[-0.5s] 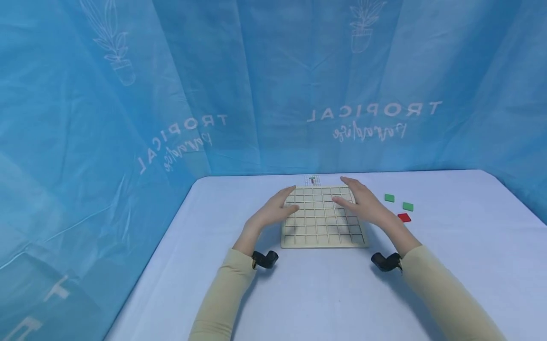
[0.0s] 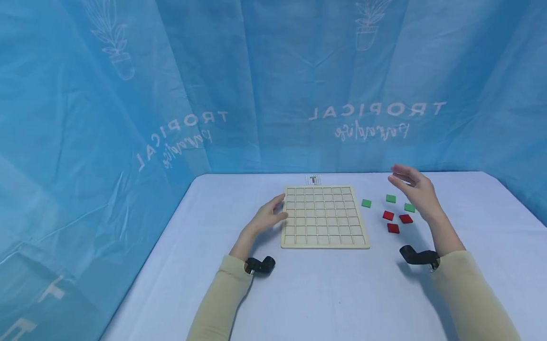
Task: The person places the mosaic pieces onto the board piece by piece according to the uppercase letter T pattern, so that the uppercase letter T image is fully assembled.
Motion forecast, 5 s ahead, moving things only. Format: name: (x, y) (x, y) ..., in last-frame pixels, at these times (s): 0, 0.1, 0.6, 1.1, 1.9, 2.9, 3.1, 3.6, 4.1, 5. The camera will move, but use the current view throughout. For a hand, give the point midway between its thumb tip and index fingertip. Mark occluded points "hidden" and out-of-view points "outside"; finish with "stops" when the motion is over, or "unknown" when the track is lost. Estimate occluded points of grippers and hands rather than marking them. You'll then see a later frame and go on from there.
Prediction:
green square tile: (409, 207) (409, 207) (409, 207) (409, 207) (405, 194) (320, 180) (312, 183) (308, 194) stops
right hand: (384, 171) (394, 172) (410, 186) (407, 200) (401, 190) (318, 177) (309, 180) (304, 190) (304, 194) (303, 195)

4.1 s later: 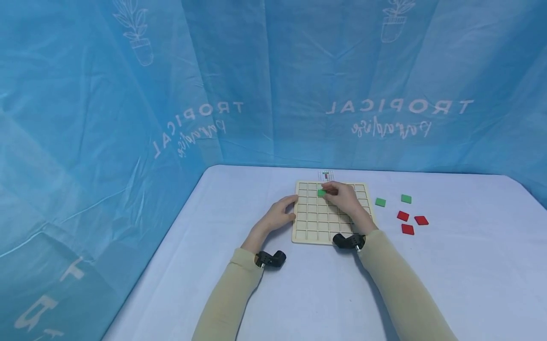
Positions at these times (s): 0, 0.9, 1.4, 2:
right hand: (317, 190) (315, 191) (316, 189) (329, 176)

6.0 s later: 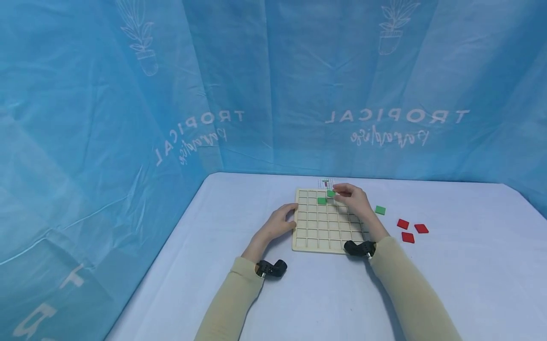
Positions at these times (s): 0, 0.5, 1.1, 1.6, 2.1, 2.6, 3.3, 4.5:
green square tile: (380, 210) (380, 210) (380, 210) (380, 210) (380, 210) (380, 210) (380, 210) (382, 193)
right hand: (327, 190) (326, 197) (325, 198) (327, 186) (355, 176) (384, 183) (379, 201) (375, 191)

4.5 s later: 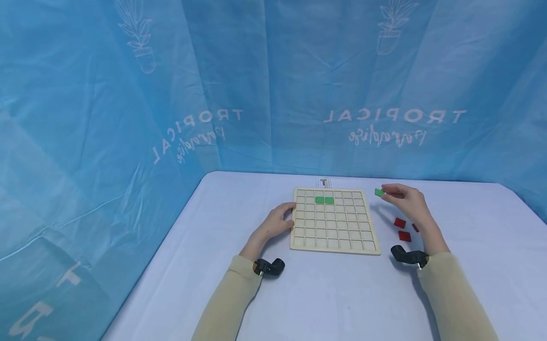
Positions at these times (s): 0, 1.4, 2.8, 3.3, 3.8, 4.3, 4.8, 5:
green square tile: (379, 192) (340, 194) (339, 202) stops
right hand: (373, 191) (336, 192) (334, 190) (373, 184) (414, 207) (418, 221) (414, 225) (414, 226)

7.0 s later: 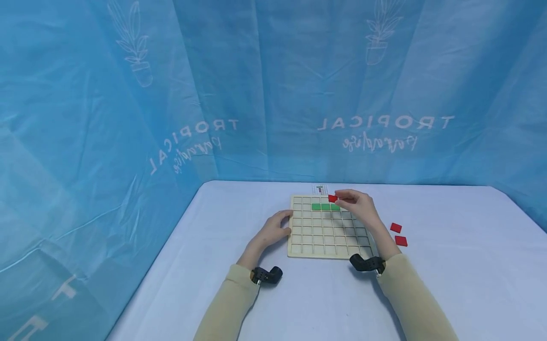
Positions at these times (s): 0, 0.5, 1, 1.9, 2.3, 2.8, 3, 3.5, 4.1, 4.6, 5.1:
red square tile: (332, 198) (327, 208) (327, 214) stops
red square tile: (396, 227) (396, 227) (396, 227) (396, 227) (396, 227) (396, 227) (396, 227) (395, 226) (395, 224) (386, 211) (352, 201)
right hand: (329, 196) (323, 206) (321, 212) (327, 196) (377, 195) (393, 215) (391, 221) (391, 223) (391, 222) (380, 209) (348, 200)

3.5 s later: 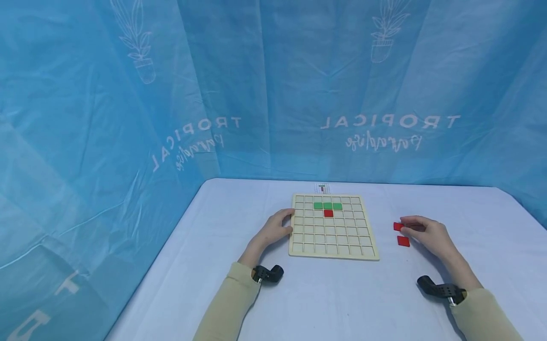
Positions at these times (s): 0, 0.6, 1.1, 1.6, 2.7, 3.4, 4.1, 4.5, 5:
red square tile: (398, 226) (399, 224) (389, 211) (355, 201) (330, 220) stops
right hand: (394, 223) (394, 222) (383, 209) (351, 200) (325, 218) (326, 210) (386, 204) (404, 223) (402, 233)

